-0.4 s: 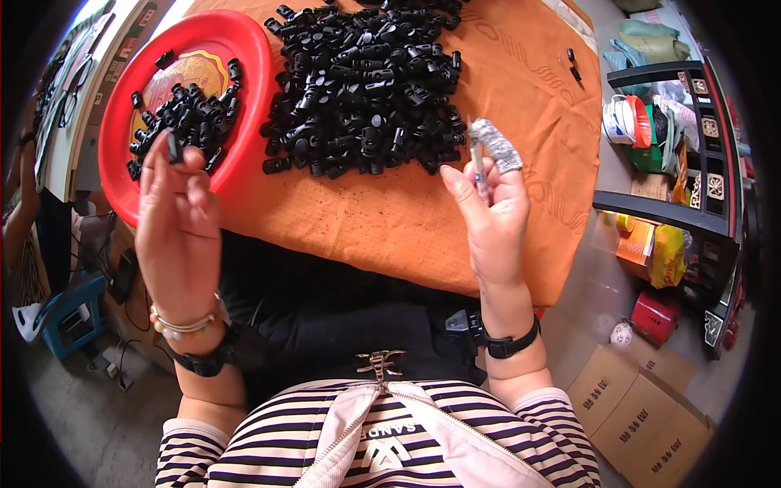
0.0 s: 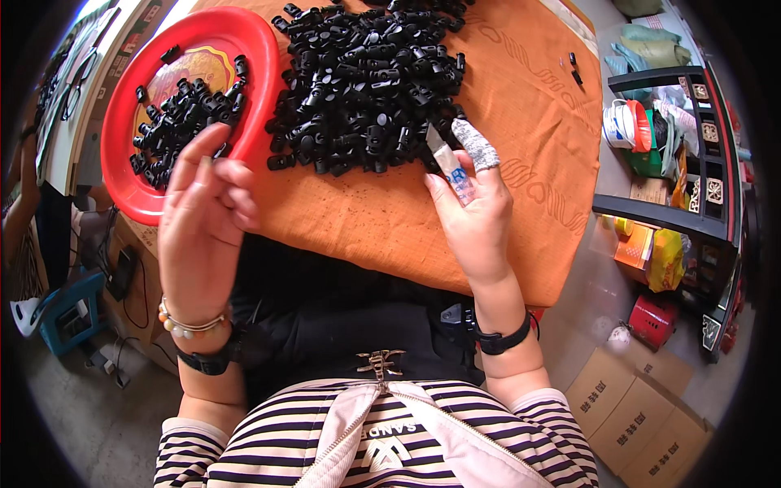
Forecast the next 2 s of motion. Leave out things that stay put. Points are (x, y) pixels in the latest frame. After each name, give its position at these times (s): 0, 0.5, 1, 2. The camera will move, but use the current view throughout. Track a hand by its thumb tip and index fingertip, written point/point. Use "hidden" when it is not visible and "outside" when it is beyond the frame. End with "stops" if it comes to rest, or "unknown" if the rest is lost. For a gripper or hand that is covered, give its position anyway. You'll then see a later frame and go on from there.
small knife with tape-wrapped handle: (449, 163) (449, 179) (396, 191) (361, 234)
black plastic cord lock: hidden (415, 185) (344, 209) (333, 203)
left hand: (198, 175)/(224, 128) (348, 214)/(365, 192) (327, 188)/(356, 191) (313, 188)/(321, 193)
right hand: (434, 176)/(460, 133) (426, 200)/(448, 143) (391, 228)/(400, 157) (359, 251)/(356, 204)

